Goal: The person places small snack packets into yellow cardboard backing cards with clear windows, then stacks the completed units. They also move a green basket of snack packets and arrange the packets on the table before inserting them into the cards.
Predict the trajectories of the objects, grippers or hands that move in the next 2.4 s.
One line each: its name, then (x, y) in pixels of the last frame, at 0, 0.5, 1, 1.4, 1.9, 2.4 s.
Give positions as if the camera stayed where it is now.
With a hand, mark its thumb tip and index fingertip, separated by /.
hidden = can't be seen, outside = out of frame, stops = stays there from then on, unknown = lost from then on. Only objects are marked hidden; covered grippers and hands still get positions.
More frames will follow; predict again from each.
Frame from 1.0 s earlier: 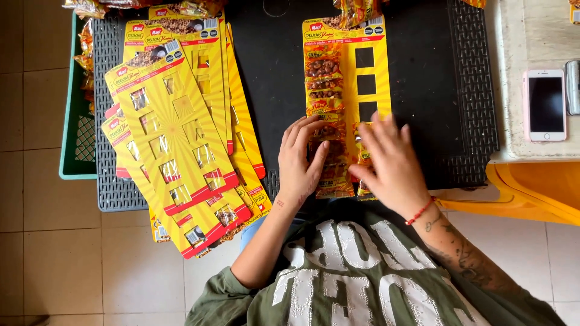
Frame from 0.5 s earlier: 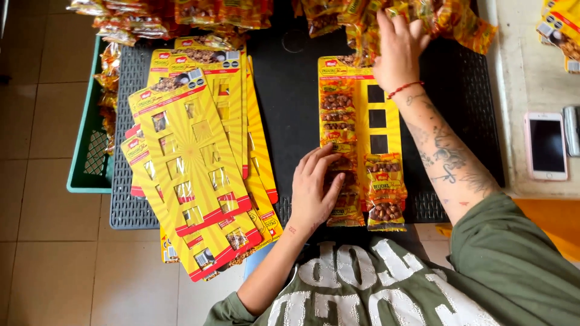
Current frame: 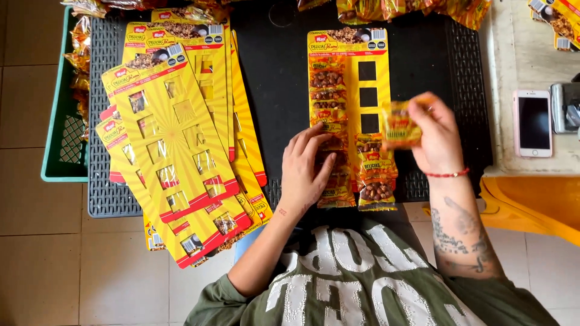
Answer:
yellow-orange snack packet: (405, 123) (366, 132) (372, 127) stops
yellow-orange snack packet: hidden hidden hidden (398, 3) (392, 8) (363, 144)
left hand: (334, 155)/(331, 138) (334, 156)/(331, 141) (334, 156)/(332, 140) (334, 155)/(331, 140) (334, 155)/(332, 140) (346, 169)/(336, 147)
right hand: (405, 103)/(404, 107) (374, 112)/(381, 108) (377, 101)/(381, 88) (350, 121)/(350, 99) (393, 7)/outside (378, 143)/(399, 128)

